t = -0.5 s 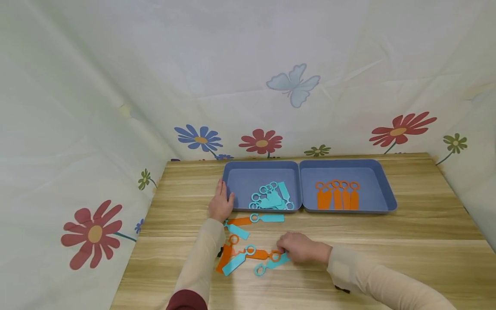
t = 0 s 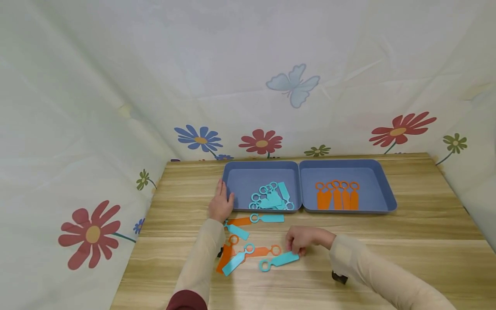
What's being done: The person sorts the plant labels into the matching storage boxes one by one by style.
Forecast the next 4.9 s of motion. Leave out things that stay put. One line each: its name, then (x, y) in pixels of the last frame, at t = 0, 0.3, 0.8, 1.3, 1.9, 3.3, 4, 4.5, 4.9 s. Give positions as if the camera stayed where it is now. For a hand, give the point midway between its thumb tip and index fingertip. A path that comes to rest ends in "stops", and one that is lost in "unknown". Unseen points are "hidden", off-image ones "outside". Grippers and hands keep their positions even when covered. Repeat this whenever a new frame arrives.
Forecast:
turquoise plant label: (280, 260) (274, 243) (266, 202) (266, 191) (267, 197) stops
right hand: (287, 250) (282, 235) (273, 205) (273, 195) (274, 200) (266, 204) (260, 230) (263, 231) (266, 230)

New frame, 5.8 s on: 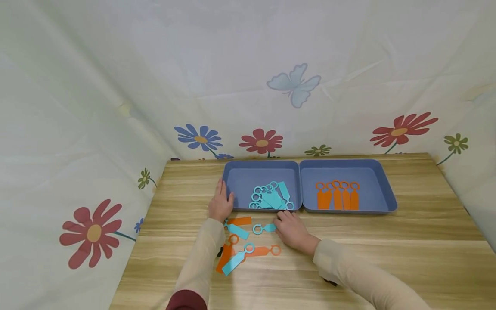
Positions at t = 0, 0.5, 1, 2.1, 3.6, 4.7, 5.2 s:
turquoise plant label: (269, 227) (269, 229) (269, 231) (263, 219) (272, 193) stops
right hand: (270, 224) (271, 223) (271, 223) (265, 216) (277, 196) (277, 192) (324, 163)

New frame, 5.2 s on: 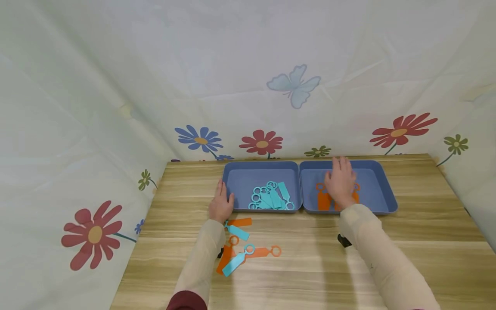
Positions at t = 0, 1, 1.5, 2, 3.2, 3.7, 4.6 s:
left hand: (225, 187) (225, 187) (225, 187) (229, 184) (220, 218) (221, 220) (222, 222)
right hand: (324, 164) (371, 186) stops

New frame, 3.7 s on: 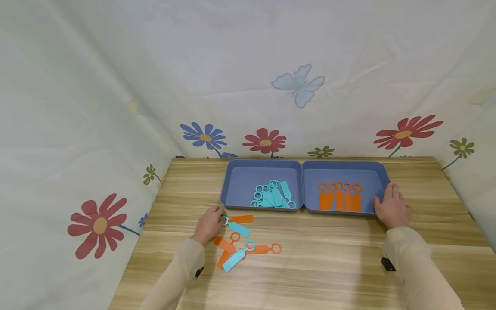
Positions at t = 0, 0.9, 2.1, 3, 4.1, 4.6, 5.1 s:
turquoise plant label: (236, 227) (240, 227) (268, 196) (268, 200) stops
left hand: (222, 217) (223, 219) (249, 194) (250, 199) (250, 194) (249, 216) (250, 238)

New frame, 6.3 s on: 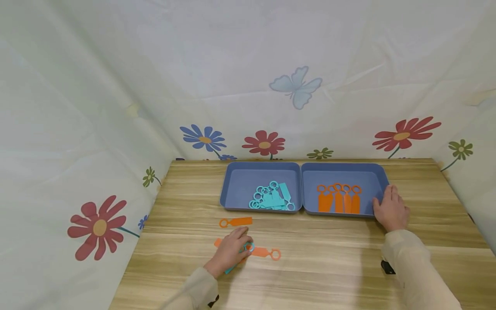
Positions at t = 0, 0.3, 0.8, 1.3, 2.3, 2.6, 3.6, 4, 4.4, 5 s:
turquoise plant label: (236, 262) (236, 262) (238, 260) (240, 260) (254, 230) (260, 217) (270, 197) stops
left hand: (247, 245) (247, 245) (247, 245) (246, 244) (249, 211) (251, 200) (254, 188) (253, 192) (252, 196) (253, 197)

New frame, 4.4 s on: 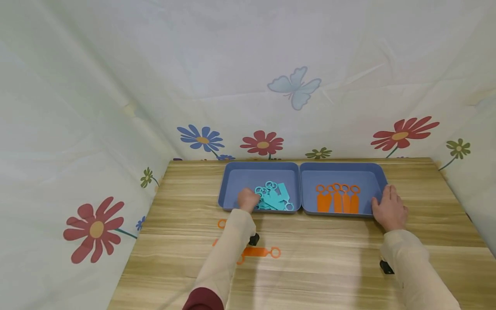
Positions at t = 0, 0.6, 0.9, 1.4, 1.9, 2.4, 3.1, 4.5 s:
left hand: (250, 197) (251, 197) (252, 196) (256, 199) (257, 225) (258, 240) (255, 247) (254, 249)

